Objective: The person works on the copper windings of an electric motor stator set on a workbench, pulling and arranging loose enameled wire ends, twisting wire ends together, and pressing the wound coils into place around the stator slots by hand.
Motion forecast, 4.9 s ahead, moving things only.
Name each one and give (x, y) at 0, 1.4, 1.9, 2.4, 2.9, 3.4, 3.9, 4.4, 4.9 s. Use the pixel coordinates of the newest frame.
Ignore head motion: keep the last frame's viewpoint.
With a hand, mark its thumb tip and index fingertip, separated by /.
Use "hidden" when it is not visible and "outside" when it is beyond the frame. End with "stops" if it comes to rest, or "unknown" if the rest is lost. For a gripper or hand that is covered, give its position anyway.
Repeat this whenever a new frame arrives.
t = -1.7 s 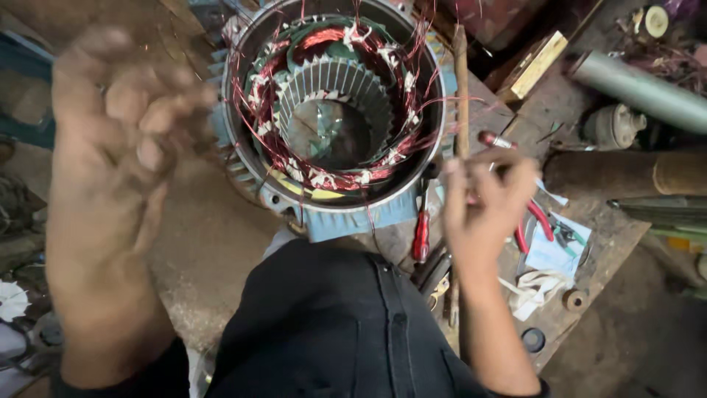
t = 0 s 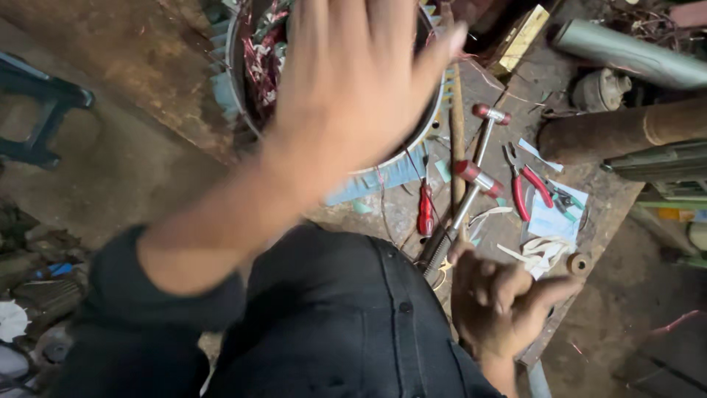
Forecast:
bunch of copper wire leads: (429, 216) (380, 208) (397, 208) (436, 141) (443, 122) (447, 187) (444, 220) (445, 234) (419, 211)
left hand: (437, 89)/(403, 40) (386, 274)/(388, 270) (392, 73)/(363, 60) (358, 84)/(357, 57) (413, 84)/(432, 61) (412, 17)/(412, 6) (440, 201)/(441, 196) (430, 207)/(445, 196) (369, 262)/(372, 250)
right hand: (568, 285)/(495, 309) (397, 222)/(395, 195) (390, 228)/(380, 225) (480, 146)/(482, 125) (466, 131)/(471, 120) (475, 218)/(468, 219) (455, 277)/(444, 278) (446, 267)/(439, 264) (446, 223)/(445, 216)

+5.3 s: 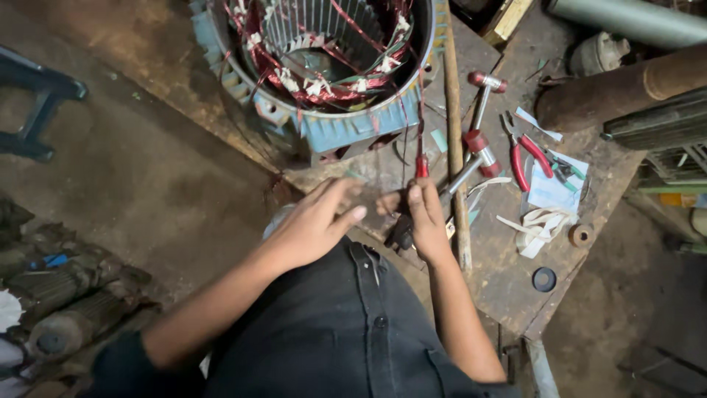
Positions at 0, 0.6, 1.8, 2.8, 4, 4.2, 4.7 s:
bunch of copper wire leads: (411, 171) (415, 178) (401, 195) (408, 206) (430, 205) (442, 228) (434, 215)
left hand: (364, 208)/(360, 180) (423, 184)/(434, 191) (421, 251)/(436, 255) (424, 243)/(433, 247) (432, 230)/(439, 230) (430, 229)/(435, 230) (433, 231)/(441, 227)
right hand: (417, 189)/(407, 190) (424, 235)/(417, 233) (443, 292)/(440, 290) (442, 278)/(446, 287) (444, 242)/(446, 242) (441, 260)/(469, 260) (469, 222)/(449, 219)

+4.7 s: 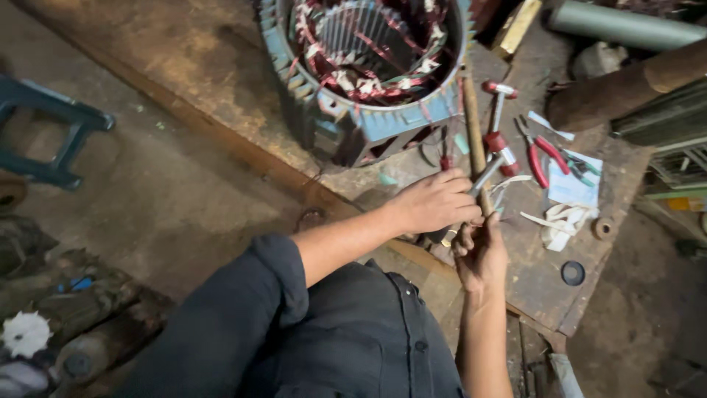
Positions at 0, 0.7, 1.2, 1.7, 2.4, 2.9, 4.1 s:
second bunch of copper wire leads: (315, 182) (311, 181) (291, 184) (297, 184) (290, 209) (300, 204) (308, 202)
left hand: (470, 220)/(477, 216) (323, 191)/(326, 192) (289, 187)/(302, 199) (311, 192)/(319, 194) (279, 233)/(282, 228) (286, 218)/(284, 216) (278, 215)/(281, 211)
right hand: (498, 215)/(479, 214) (461, 232)/(473, 225) (435, 242)/(443, 235) (321, 217)/(298, 193) (293, 220)/(287, 212) (302, 222)/(293, 212) (296, 217)/(295, 208)

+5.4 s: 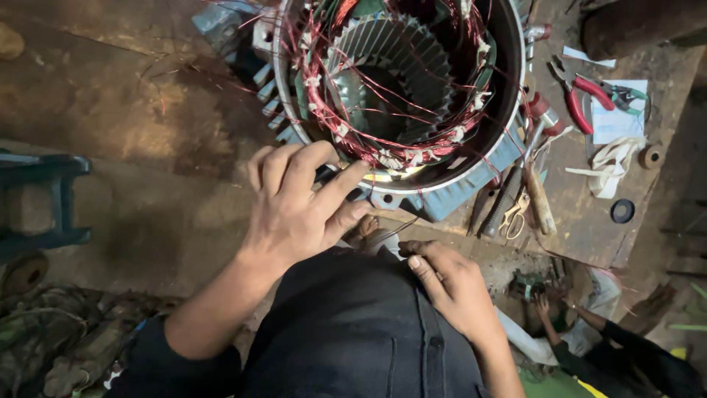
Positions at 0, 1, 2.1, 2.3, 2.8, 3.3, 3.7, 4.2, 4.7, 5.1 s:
left hand: (369, 202)/(363, 161) (380, 216)/(370, 167) (429, 211)/(414, 172) (419, 214)/(411, 175) (426, 214)/(414, 178) (419, 196)/(412, 175) (419, 191)/(410, 171) (417, 192)/(414, 176) (418, 201)/(418, 185) (419, 203)/(421, 186)
right hand: (413, 262)/(414, 253) (414, 249)/(417, 240) (456, 241)/(459, 228) (471, 224)/(477, 210) (458, 223)/(459, 209) (463, 224)/(466, 214) (466, 217)/(468, 205) (473, 187)/(477, 163) (505, 171)/(488, 141) (520, 181)/(504, 159)

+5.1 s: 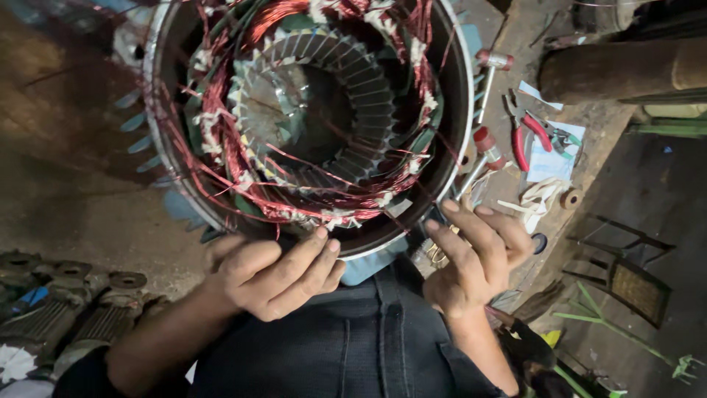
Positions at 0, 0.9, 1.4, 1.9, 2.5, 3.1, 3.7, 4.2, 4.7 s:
bunch of copper wire leads: (503, 333) (503, 333) (503, 333) (503, 333) (503, 333) (503, 333) (456, 227) (432, 223) (395, 237)
second bunch of copper wire leads: hidden hidden hidden hidden hidden hidden hidden (287, 250) (343, 245)
left hand: (336, 258)/(339, 244) (244, 254)/(226, 212) (293, 278)/(282, 239) (337, 279)/(332, 240) (329, 273)/(327, 240) (324, 269)/(327, 241) (321, 264)/(325, 233) (283, 254)/(288, 238) (354, 262)/(363, 241)
right hand: (438, 266)/(433, 222) (449, 290)/(426, 224) (445, 288)/(422, 226) (441, 280)/(424, 233) (426, 273)/(419, 219) (456, 233)/(476, 168) (481, 188)/(485, 126) (432, 243)/(418, 235) (366, 258)/(364, 215)

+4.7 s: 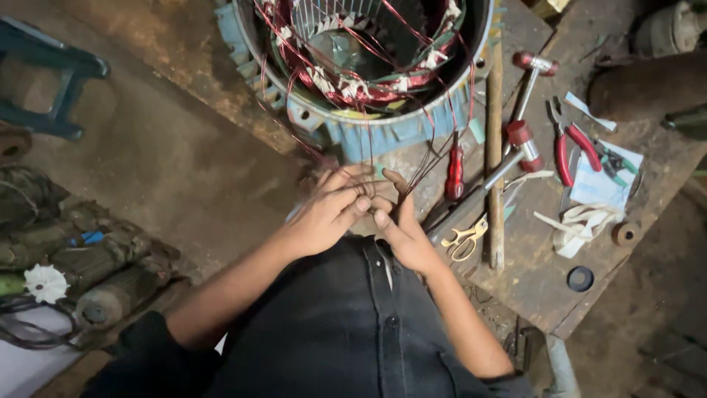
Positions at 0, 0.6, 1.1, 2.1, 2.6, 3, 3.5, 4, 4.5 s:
bunch of copper wire leads: (411, 186) (401, 234) (391, 259) (385, 253) (373, 247) (384, 244) (379, 248) (391, 238) (382, 247)
second bunch of copper wire leads: (359, 186) (355, 211) (352, 206) (350, 206) (342, 204) (346, 205) (343, 202) (360, 194) (357, 204)
left hand: (366, 204)/(379, 189) (341, 260)/(370, 243) (359, 272)/(396, 249) (376, 270)/(376, 255) (377, 265)/(379, 249) (381, 263)/(386, 245) (381, 262)/(386, 247) (394, 253)/(402, 234) (387, 260)/(391, 247)
right hand: (379, 212)/(387, 175) (376, 257)/(368, 243) (381, 289)/(371, 270) (373, 283)/(358, 273) (370, 294)/(386, 266) (386, 271)/(391, 257) (361, 290)/(386, 273) (392, 269)/(395, 258) (380, 277)/(391, 265)

